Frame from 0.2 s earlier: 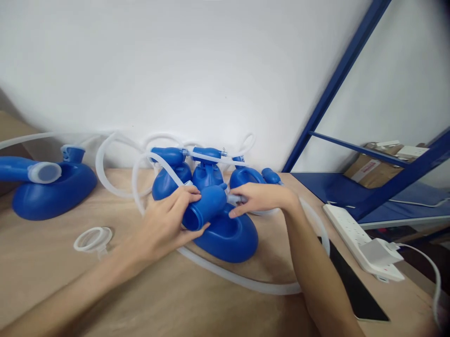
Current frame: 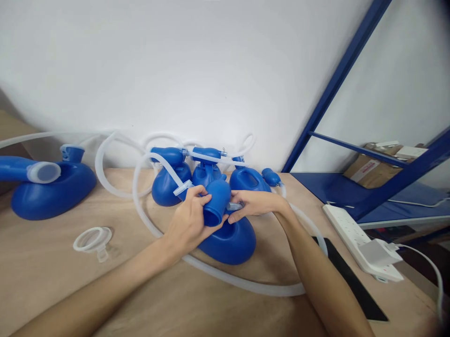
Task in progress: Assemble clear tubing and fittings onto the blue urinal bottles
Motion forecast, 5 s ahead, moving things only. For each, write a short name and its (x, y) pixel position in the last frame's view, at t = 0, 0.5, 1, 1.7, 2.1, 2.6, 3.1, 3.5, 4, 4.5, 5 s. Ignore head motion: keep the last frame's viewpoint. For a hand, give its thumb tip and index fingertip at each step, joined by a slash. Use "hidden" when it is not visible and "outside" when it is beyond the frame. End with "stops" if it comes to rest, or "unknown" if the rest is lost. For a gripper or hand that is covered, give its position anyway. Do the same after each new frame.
blue funnel cup with handle: (217, 202) (215, 204) (212, 207) (211, 209) (212, 204) (217, 205) (220, 204) (219, 201) (227, 206) stops
blue urinal bottle: (229, 241) (222, 238) (218, 241) (216, 242) (217, 238) (217, 235) (218, 233) (218, 231) (220, 233) stops
clear tube with end cap: (236, 280) (216, 288) (211, 301) (207, 305) (205, 315) (204, 317) outside outside (78, 334) outside outside
white gasket ring: hidden hidden hidden hidden hidden (169, 202) (169, 202) (169, 202) (169, 202) (173, 212) (169, 210)
left hand: (224, 215)/(212, 196) (193, 198)/(202, 187) (193, 203)/(192, 206) (184, 200)/(176, 185) (181, 195)/(170, 199) (172, 190)/(166, 198) (178, 201)/(167, 208) (177, 202)/(171, 207) (168, 200)/(175, 201) (189, 213)/(174, 220) (179, 211)/(168, 217)
right hand: (225, 222)/(234, 213) (231, 225)/(235, 220) (229, 228)/(235, 223) (225, 228)/(225, 222) (222, 228)/(217, 216) (226, 226)/(222, 218) (227, 223)/(222, 215) (227, 223)/(226, 215) (235, 221)/(228, 213) (236, 221)/(233, 216) (234, 223)/(234, 217)

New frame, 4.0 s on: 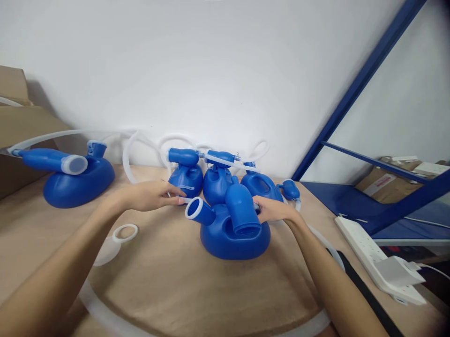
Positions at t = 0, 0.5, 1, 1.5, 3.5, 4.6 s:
clear tube with end cap: (105, 315) (97, 322) (97, 320) (94, 239) (93, 297) (84, 291)
white gasket ring: (194, 208) (195, 210) (192, 208) hidden (161, 230) (161, 230)
left hand: (187, 199)/(191, 200) (208, 212)/(192, 217) (199, 209)/(189, 214) (211, 197)/(189, 207) (117, 245)/(114, 219) unknown
right hand: (248, 225)/(241, 216) (249, 225)/(246, 219) (247, 226)/(247, 220) (245, 224)/(236, 215) (241, 224)/(235, 217) (294, 183)/(297, 144)

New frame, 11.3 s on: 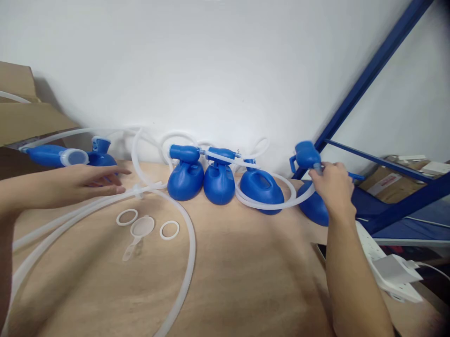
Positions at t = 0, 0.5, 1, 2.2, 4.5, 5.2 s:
blue funnel cup with handle: (307, 155) (217, 178) (216, 190) (210, 205) (215, 191) (193, 184)
clear tube with end cap: (271, 206) (267, 212) (289, 177) (288, 180) stops
translucent lid with strap: hidden (186, 176) (187, 186) (179, 209) (182, 248) (182, 248)
white gasket ring: hidden hidden hidden (179, 210) (150, 238) (133, 227)
left hand: (125, 186)/(127, 174) (202, 189)/(187, 140) (207, 194)/(196, 168) (183, 188)/(193, 185) (167, 212)/(166, 211) (175, 203)/(182, 164)
right hand: (311, 168)/(318, 166) (253, 188)/(243, 166) (217, 230)/(222, 166) (216, 218)/(209, 192) (229, 204)/(220, 170) (231, 191)/(228, 185)

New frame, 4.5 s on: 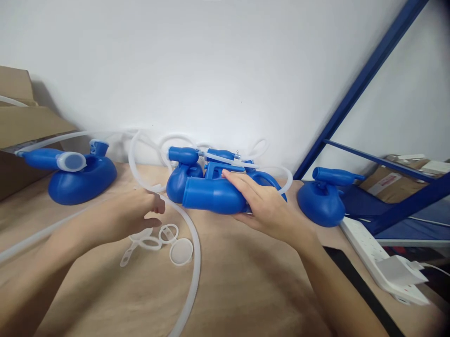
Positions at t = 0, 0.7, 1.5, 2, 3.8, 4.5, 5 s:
blue funnel cup with handle: (214, 194) (192, 186) (183, 180) (189, 192) (186, 186) (272, 185) (282, 185)
clear tube with end cap: (289, 180) (288, 182) (288, 178) (267, 172) (273, 228) (277, 239) (279, 246)
blue urinal bottle: (269, 183) (269, 183) (269, 183) (269, 183) (269, 183) (269, 183) (291, 217)
white gasket ring: (149, 242) (131, 231) stops
left hand: (166, 216)/(165, 214) (174, 206)/(181, 167) (171, 198)/(171, 163) (182, 203)/(173, 180) (183, 184)/(180, 167) (259, 172)/(256, 180) (267, 174)/(269, 183)
right hand: (229, 207)/(220, 173) (231, 193)/(227, 187) (235, 197)/(232, 191) (217, 210)/(221, 194) (268, 183)/(275, 182) (274, 206)/(279, 199) (285, 204)/(281, 200)

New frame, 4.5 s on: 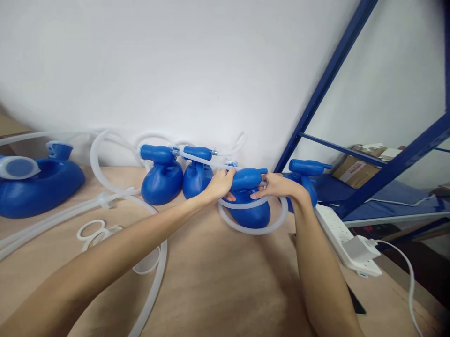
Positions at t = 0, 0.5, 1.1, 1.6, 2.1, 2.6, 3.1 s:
blue funnel cup with handle: (247, 179) (257, 178) (260, 185) (263, 188) (268, 189) (273, 191) (276, 193)
clear tube with end cap: (253, 231) (256, 238) (257, 243) (260, 247) (263, 254) (265, 256) (266, 258)
blue urinal bottle: (250, 208) (252, 207) (254, 211) (256, 214) (260, 215) (263, 216) (265, 218)
left hand: (235, 167)/(233, 175) (242, 169)/(246, 177) (239, 176)/(244, 176) (247, 175)/(245, 172) (240, 175)/(239, 170) (240, 174)/(237, 175) (239, 172)/(237, 177)
right hand: (249, 199)/(255, 192) (259, 197)/(258, 193) (265, 202)/(252, 192) (271, 207)/(255, 194) unknown

